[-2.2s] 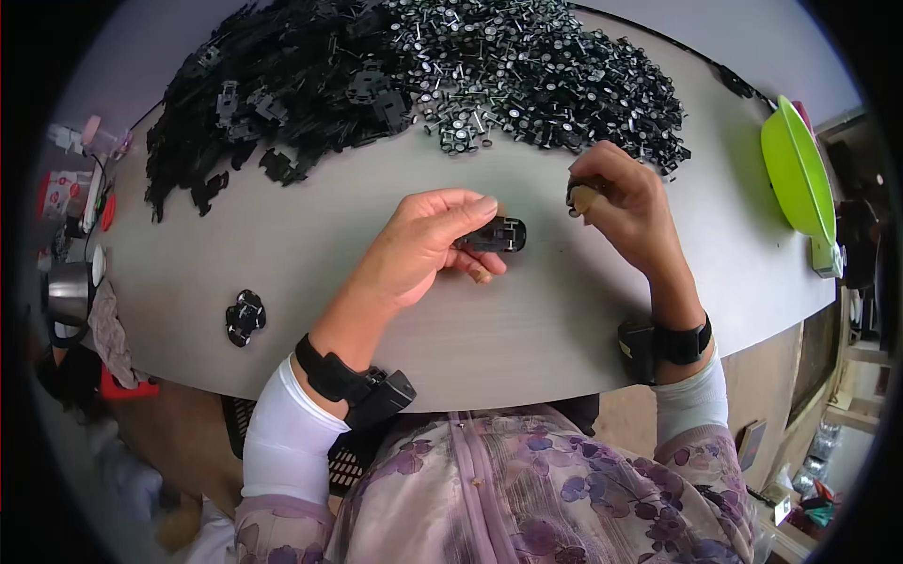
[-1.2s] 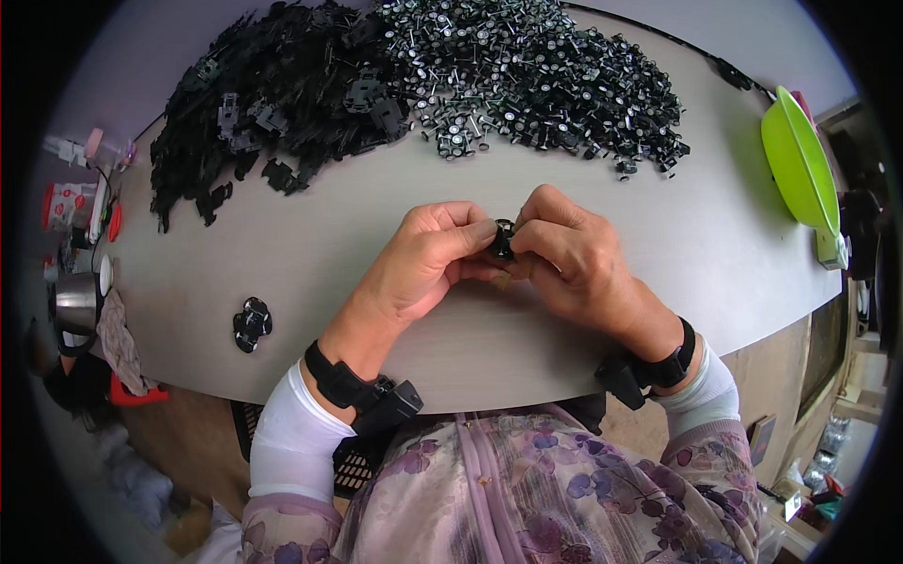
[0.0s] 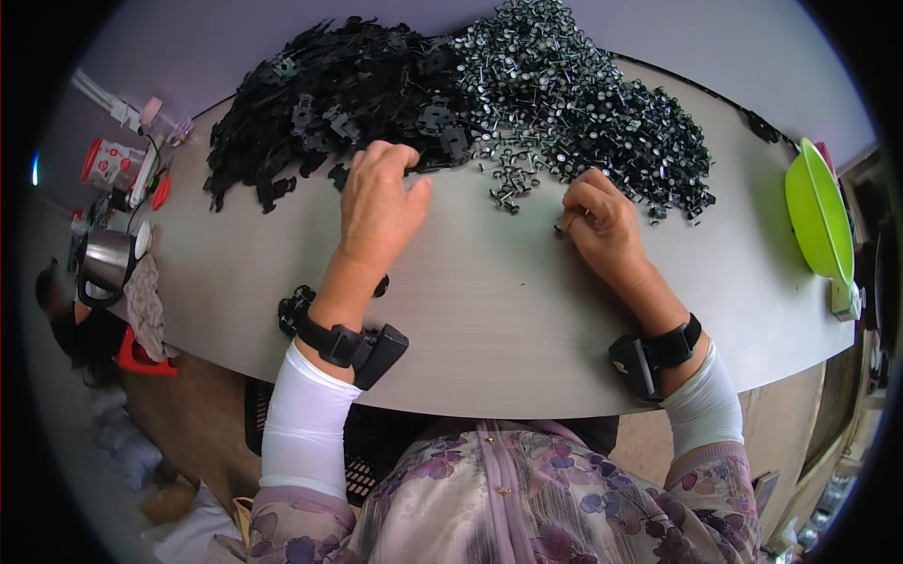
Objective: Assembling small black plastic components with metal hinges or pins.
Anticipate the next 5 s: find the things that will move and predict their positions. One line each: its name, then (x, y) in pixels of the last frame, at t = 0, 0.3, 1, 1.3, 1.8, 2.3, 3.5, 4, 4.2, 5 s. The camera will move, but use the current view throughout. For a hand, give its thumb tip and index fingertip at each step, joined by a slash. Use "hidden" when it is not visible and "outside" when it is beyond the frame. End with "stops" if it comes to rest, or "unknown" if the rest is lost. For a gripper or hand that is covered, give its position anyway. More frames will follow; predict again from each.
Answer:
black toy car chassis: hidden hidden (510, 229) (540, 270) (547, 261) (543, 272) (548, 271) (544, 272) (545, 275) (360, 277)
small motor with wheels: hidden hidden hidden hidden hidden hidden (568, 267) (552, 273) (552, 276) hidden
metal axle with wheels: (564, 226) (582, 220) (575, 245) (557, 267) (566, 259) (562, 272) hidden hidden hidden hidden
left hand: (422, 178)/(411, 158) (401, 182)/(396, 160) (486, 220)/(472, 217) (538, 264)/(550, 244) (547, 272)/(560, 265) (543, 256)/(546, 266) (529, 230)/(560, 257) (540, 246)/(549, 269) (547, 252)/(543, 278) (356, 288)/(338, 285)
right hand: (574, 213)/(572, 209) (576, 230)/(580, 215) (577, 252)/(579, 242) (565, 274)/(562, 261) (576, 281)/(572, 270) (572, 291)/(572, 285) (599, 267)/(591, 254) (569, 292)/(565, 279) (565, 295)/(564, 288) (521, 206)/(519, 185)

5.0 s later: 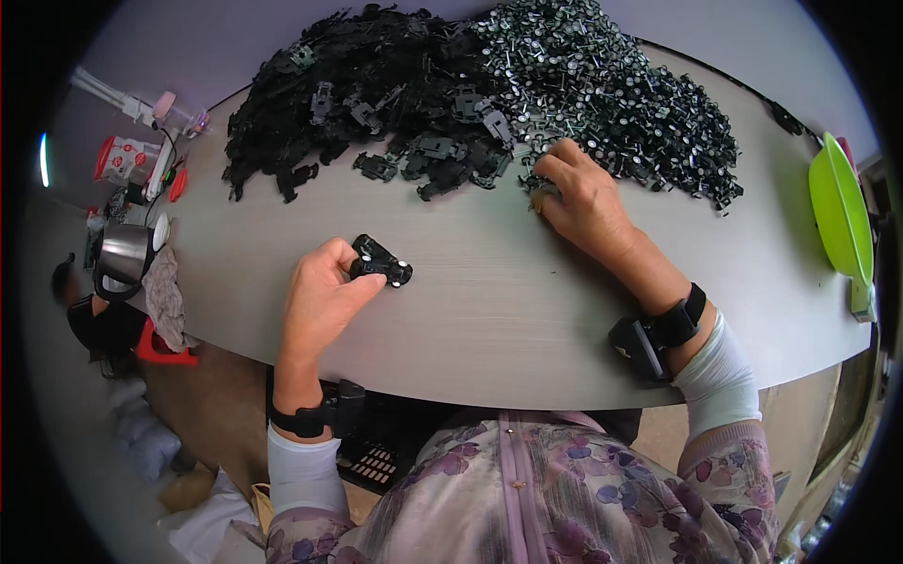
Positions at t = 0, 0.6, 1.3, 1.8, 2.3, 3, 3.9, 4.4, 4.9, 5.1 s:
black toy car chassis: hidden (467, 185) (556, 253) (554, 260) (562, 260) (564, 262) (559, 255) (569, 247) (568, 259) (570, 259)
small motor with wheels: hidden hidden hidden hidden hidden (632, 197) (616, 224) (582, 246) (574, 262) (578, 260)
metal axle with wheels: hidden (586, 249) (574, 250) (578, 264) (573, 266) hidden hidden hidden hidden hidden
left hand: (377, 279)/(359, 276) (459, 204)/(459, 175) (554, 253)/(561, 244) (557, 249)/(560, 253) (556, 254)/(554, 263) (565, 256)/(565, 264) (552, 224)/(571, 242) (551, 226)/(568, 246) (561, 234)/(569, 262) (560, 233)/(569, 259)
right hand: (544, 194)/(542, 172) (594, 248)/(595, 238) (582, 271)/(582, 252) (583, 283)/(590, 280) (621, 225)/(622, 211) (592, 260)/(596, 251) (627, 229)/(621, 212) (605, 263)/(597, 250) (592, 281)/(587, 270) (598, 280)/(593, 268)

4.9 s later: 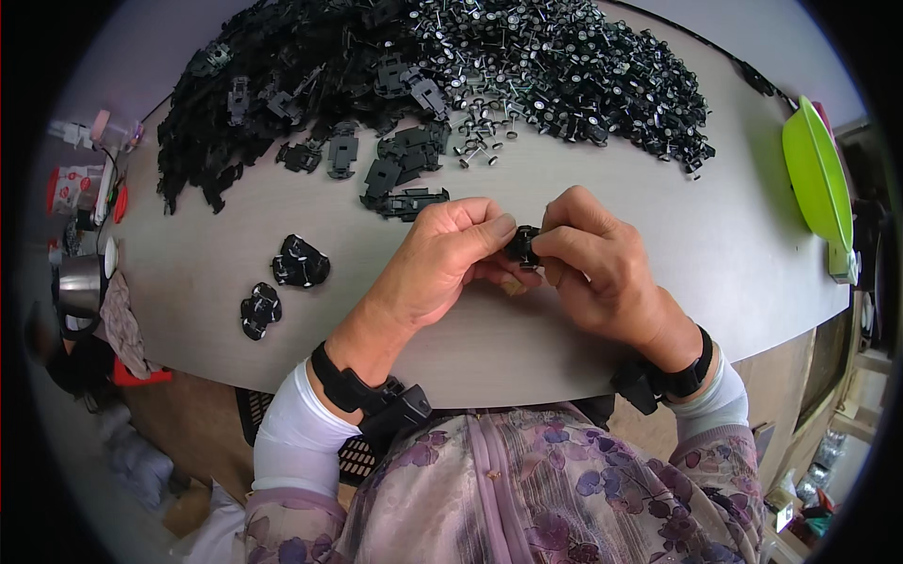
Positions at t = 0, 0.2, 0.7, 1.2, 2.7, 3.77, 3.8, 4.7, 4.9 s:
black toy car chassis: (518, 245) (519, 247) (510, 265) (307, 301) (257, 281) stops
black toy car chassis: hidden hidden hidden hidden (471, 197) (499, 249) (500, 249) (508, 236) (503, 235)
left hand: (511, 212)/(522, 243) (509, 211)/(522, 240) (516, 238)/(508, 259) (321, 280)/(300, 280) (470, 191)/(475, 154) (501, 212)/(516, 231) (501, 212)/(518, 231) (499, 214)/(517, 212) (495, 211)/(512, 210)
right hand: (551, 262)/(544, 252) (558, 261)/(550, 249) (538, 271)/(538, 262) (528, 183)/(516, 169) (531, 196)/(529, 165) (536, 259)/(548, 263) (533, 260)/(546, 265) (589, 205)/(593, 195) (601, 202)/(603, 189)

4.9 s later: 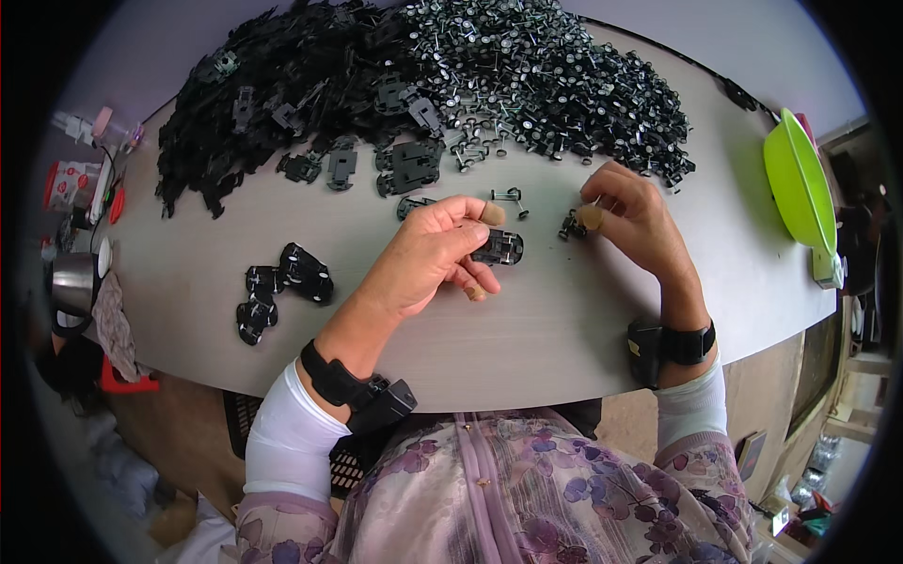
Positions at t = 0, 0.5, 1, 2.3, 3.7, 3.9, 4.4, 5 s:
dark green toy car chassis: (416, 207) (416, 207) (416, 207) (416, 207) (495, 243) (496, 246) (495, 235) (503, 237)
small motor with wheels: (574, 224) (511, 243) (505, 255) hidden hidden hidden hidden hidden
left hand: (486, 224)/(502, 224) (484, 220)/(517, 224) (494, 237)/(492, 257) (372, 240)/(363, 206) (499, 223)/(504, 236) (492, 223)/(503, 236) (489, 219)/(501, 225) (494, 212)/(507, 223)
right hand: (587, 216)/(588, 204) (536, 264)/(527, 250) (526, 272)/(522, 265) (543, 189)/(540, 184) (529, 263)/(530, 247) (529, 269)/(542, 265) (575, 187)/(577, 164) (590, 182)/(603, 182)

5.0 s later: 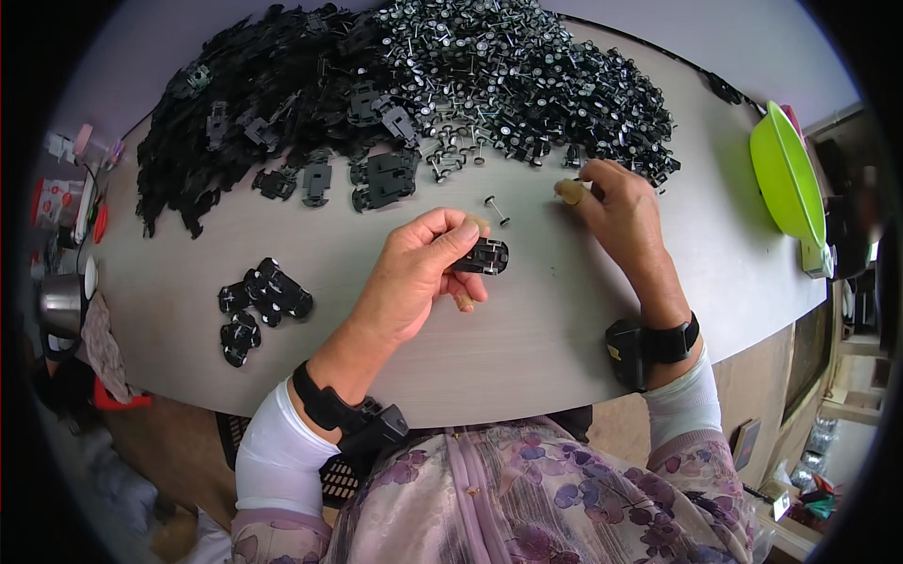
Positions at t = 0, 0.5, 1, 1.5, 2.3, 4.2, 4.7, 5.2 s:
dark green toy car chassis: (478, 255) (480, 250) (487, 254) (481, 266) hidden (319, 278) stops
small motor with wheels: hidden (572, 206) (500, 248) (488, 261) hidden hidden hidden hidden
small motor with wheels: hidden hidden hidden hidden hidden hidden (583, 197) (481, 246)
metal axle with wheels: (497, 210) (497, 210) (497, 210) (497, 210) hidden (487, 247) (495, 253) (486, 217)
left hand: (471, 223)/(485, 234) (459, 216)/(489, 226) (475, 232)/(509, 239) (483, 254)/(471, 269) (384, 211)/(361, 189) (463, 223)/(473, 226) (466, 219)/(480, 233) (468, 207)/(501, 227)
right hand: (571, 185)/(585, 185) (590, 209)/(577, 194) (526, 269)/(516, 259) (504, 278)/(507, 272) (511, 230)/(507, 219) (579, 183)/(572, 166) (567, 193)/(576, 185) (521, 245)/(500, 226)

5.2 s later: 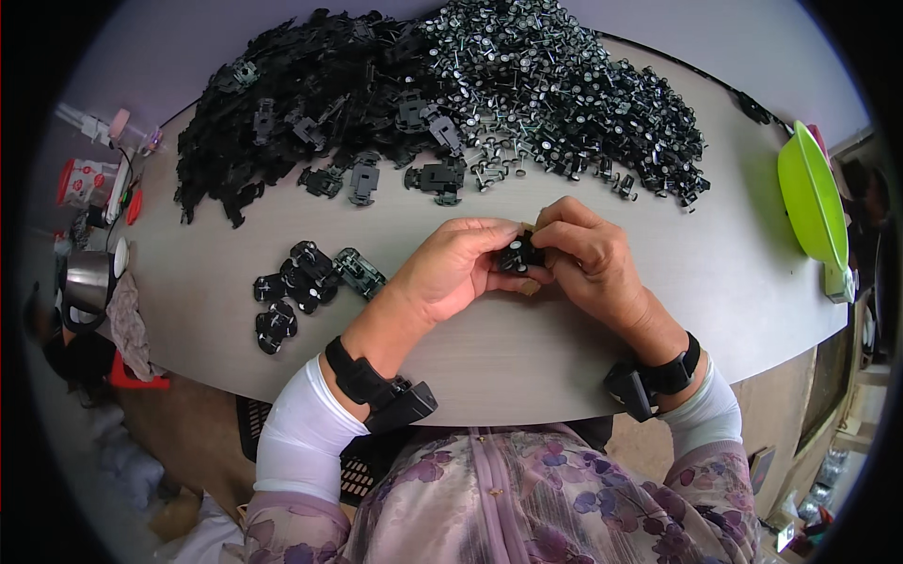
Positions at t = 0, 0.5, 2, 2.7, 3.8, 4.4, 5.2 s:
black toy car chassis: (518, 255) (495, 199) (517, 248) (496, 274) hidden hidden hidden
black toy car chassis: hidden hidden hidden hidden (443, 170) (507, 235) (515, 245)
small motor with wheels: (516, 254) (522, 319) (524, 247) (495, 267) hidden hidden hidden
metal axle with wheels: (522, 226) (515, 195) hidden hidden hidden hidden hidden
left hand: (506, 216)/(536, 237) (469, 193)/(487, 189) (509, 228)/(517, 246) (517, 278)/(480, 277) (447, 184)/(438, 155) (501, 243)/(507, 223) (519, 241)/(528, 245)
right hand: (554, 255)/(535, 236) (540, 298)/(530, 276) (542, 264)/(537, 253) (531, 289)/(513, 265) (571, 217)/(562, 201) (571, 218)/(550, 189) (543, 268)/(542, 235)

